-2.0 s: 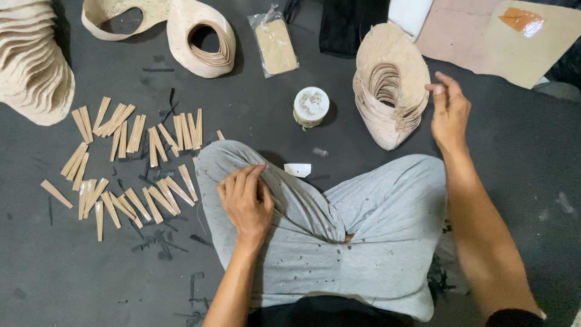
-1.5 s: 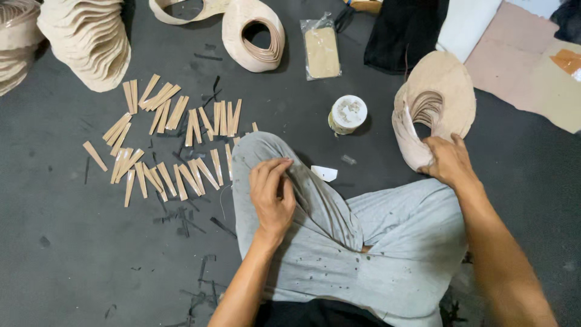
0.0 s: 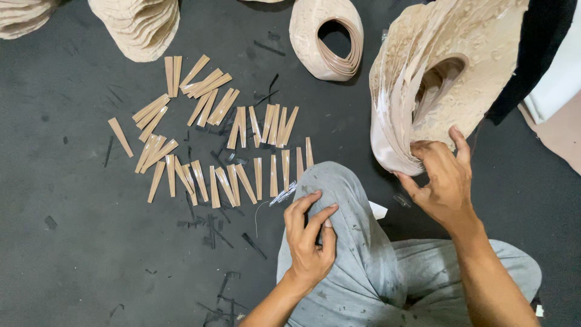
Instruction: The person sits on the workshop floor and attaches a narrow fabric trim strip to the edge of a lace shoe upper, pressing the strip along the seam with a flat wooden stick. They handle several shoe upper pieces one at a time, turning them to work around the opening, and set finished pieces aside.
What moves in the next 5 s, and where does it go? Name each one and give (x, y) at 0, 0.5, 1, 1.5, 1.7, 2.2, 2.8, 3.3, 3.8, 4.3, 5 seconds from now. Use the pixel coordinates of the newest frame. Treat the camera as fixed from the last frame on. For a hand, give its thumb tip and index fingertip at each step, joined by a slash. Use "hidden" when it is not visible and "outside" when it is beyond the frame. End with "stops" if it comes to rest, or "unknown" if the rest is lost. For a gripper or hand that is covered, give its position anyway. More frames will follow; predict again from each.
stack of tan shoe uppers: (436, 82) (456, 36) (377, 30) (401, 4) stops
stack of pale pink shoe uppers: (327, 38) (327, 38) (327, 38) (329, 49) (474, 88) (502, 155) (507, 154) (512, 155) (494, 155) (512, 162) (508, 163)
left hand: (326, 222)/(333, 207) (325, 223)/(332, 208) (318, 218)/(327, 206) (316, 213)/(324, 202) (317, 213)/(325, 202) (310, 207)/(318, 195) (307, 204)/(316, 192) (308, 205)/(317, 194) (424, 226)/(438, 216) (500, 180)/(462, 150) (492, 166)/(462, 143)
right hand: (400, 171)/(412, 151) (421, 95)/(439, 73) (389, 44)/(391, 11) (346, 100)/(356, 72) (456, 141)/(489, 124) (470, 194)/(491, 192) (485, 184)/(492, 182) (506, 188)/(509, 183) (501, 177)/(495, 177) (514, 173)/(502, 168) (524, 167)/(534, 172)

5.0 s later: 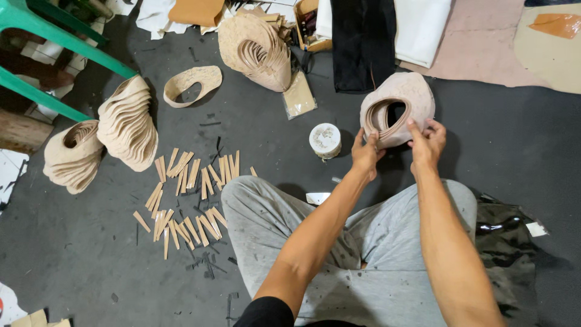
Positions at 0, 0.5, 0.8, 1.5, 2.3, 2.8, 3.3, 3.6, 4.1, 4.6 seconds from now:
stack of pale pink shoe uppers: (398, 110) (395, 112) (396, 113) (413, 123) (412, 122) (403, 119) stops
pale pink lace shoe upper: hidden hidden (405, 111) (385, 102) (359, 106) (296, 154) (292, 129) (264, 152) (180, 229) (304, 227)
left hand: (380, 119)/(363, 114) (366, 132)/(356, 121) (377, 143)/(371, 133) (360, 129)/(358, 127) (332, 155)/(331, 145) (297, 217)/(295, 209) (294, 221)/(254, 195) (259, 224)/(231, 207) (190, 316)/(188, 307) (268, 265)/(257, 259)
right hand: (406, 106)/(429, 105) (405, 118)/(417, 101) (418, 120)/(413, 102) (424, 123)/(424, 125) (427, 127)/(424, 125) (356, 158)/(347, 135) (297, 183)/(303, 165) (278, 190)/(271, 186) (243, 155)/(235, 150) (239, 188)/(230, 183)

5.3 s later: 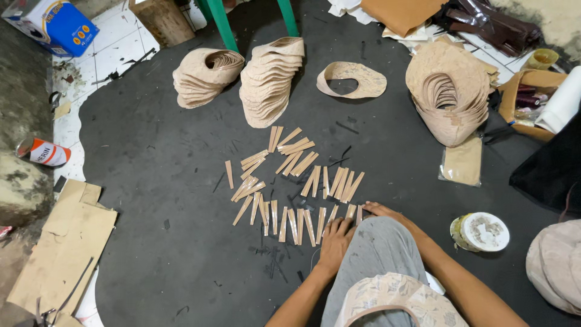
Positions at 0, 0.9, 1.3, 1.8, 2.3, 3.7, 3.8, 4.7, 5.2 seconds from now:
pale pink lace shoe upper: (399, 302) (399, 302) (393, 315) outside (482, 317) (467, 299) (469, 302) (465, 305) (463, 304)
narrow tapered tan strip: hidden (425, 189) (507, 273) outside outside outside outside outside outside
left hand: (358, 241)/(357, 225) (312, 240)/(316, 230) (336, 288)/(346, 284) outside outside/(514, 326) outside outside outside outside
right hand: (368, 227)/(357, 212) (414, 189)/(420, 178) (486, 268)/(494, 260) outside/(434, 319) outside outside outside outside outside

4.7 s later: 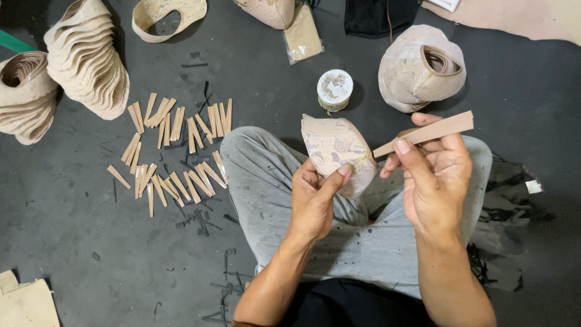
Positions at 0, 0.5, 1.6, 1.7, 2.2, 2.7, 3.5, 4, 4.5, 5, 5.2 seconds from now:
narrow tapered tan strip: (424, 134) (410, 140) (403, 146) (403, 146) (405, 147) (405, 147) (413, 147) (407, 150) (407, 150) stops
left hand: (345, 169)/(345, 151) (346, 171)/(344, 153) (357, 177)/(348, 159) (359, 176)/(349, 159) (361, 176)/(349, 159) (354, 172)/(345, 158) (341, 172)/(340, 159) (341, 172)/(340, 159) (342, 173)/(340, 160) (353, 178)/(343, 160) (341, 172)/(337, 158)
right hand: (402, 144)/(417, 117) (389, 151)/(402, 125) (381, 158)/(395, 131) (380, 158)/(394, 132) (380, 159)/(395, 134) (379, 159)/(393, 135) (389, 158)/(403, 131) (385, 161)/(398, 135) (381, 160)/(395, 136) (379, 158)/(391, 134) (378, 158)/(391, 132)

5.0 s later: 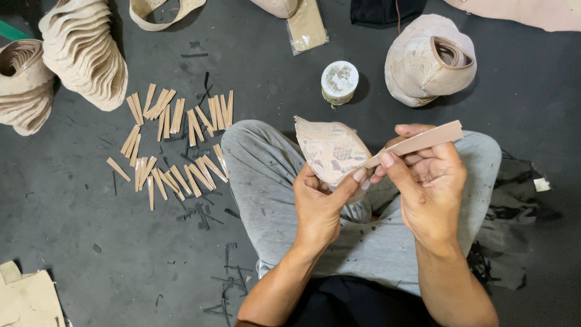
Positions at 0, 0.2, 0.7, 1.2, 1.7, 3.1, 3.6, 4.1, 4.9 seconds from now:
pale pink lace shoe upper: (332, 153) (333, 153) (337, 153) (336, 154) (334, 154) (340, 159) (364, 184) (344, 163) (466, 106)
narrow tapered tan strip: (413, 144) (414, 144) (417, 142) (416, 144) (413, 145) (391, 139) (387, 134) (401, 154) (350, 196)
left hand: (360, 174)/(350, 156) (348, 168)/(343, 153) (346, 164)/(344, 152) (346, 168)/(343, 154) (363, 176)/(350, 158) (341, 171)/(343, 154) (344, 168)/(353, 155) (366, 192)/(362, 169) (340, 176)/(339, 136)
right hand: (388, 155)/(402, 130) (387, 155)/(402, 128) (395, 154)/(408, 127) (390, 155)/(404, 130) (386, 156)/(401, 132) (389, 165)/(415, 107) (382, 166)/(419, 103) (385, 170)/(423, 99) (455, 162)/(461, 131)

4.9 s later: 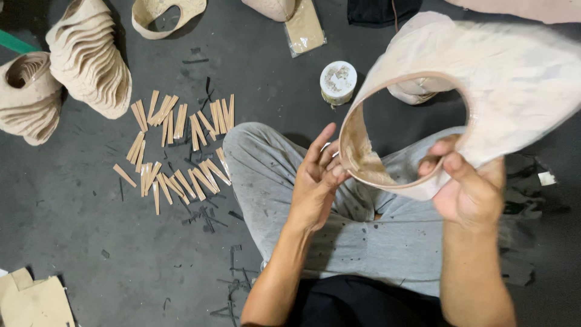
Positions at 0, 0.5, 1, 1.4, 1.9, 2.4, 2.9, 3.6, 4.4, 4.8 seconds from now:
pale pink lace shoe upper: (458, 100) (445, 116) (443, 126) (399, 199) (370, 254) (371, 278) (375, 287) (371, 282) stops
narrow tapered tan strip: (348, 194) (323, 216) (369, 171) (366, 185) (362, 204) (365, 234) (362, 213) (367, 225) (366, 219) (366, 220)
left hand: (337, 174)/(335, 135) (321, 188)/(341, 163) (336, 174)/(347, 159) (326, 167)/(336, 163) (333, 198)/(340, 186) (339, 220)/(343, 196) (335, 220)/(343, 212) (341, 222)/(344, 199) (347, 221)/(345, 202) (355, 218)/(357, 200)
right hand: (451, 156)/(457, 125) (445, 181)/(508, 119) (423, 184)/(435, 166) (441, 169)/(431, 138) (373, 215)/(382, 200) (377, 250)/(384, 237) (371, 224)/(387, 220) (372, 237)/(382, 231) (369, 231)/(376, 225) (372, 237)/(376, 229)

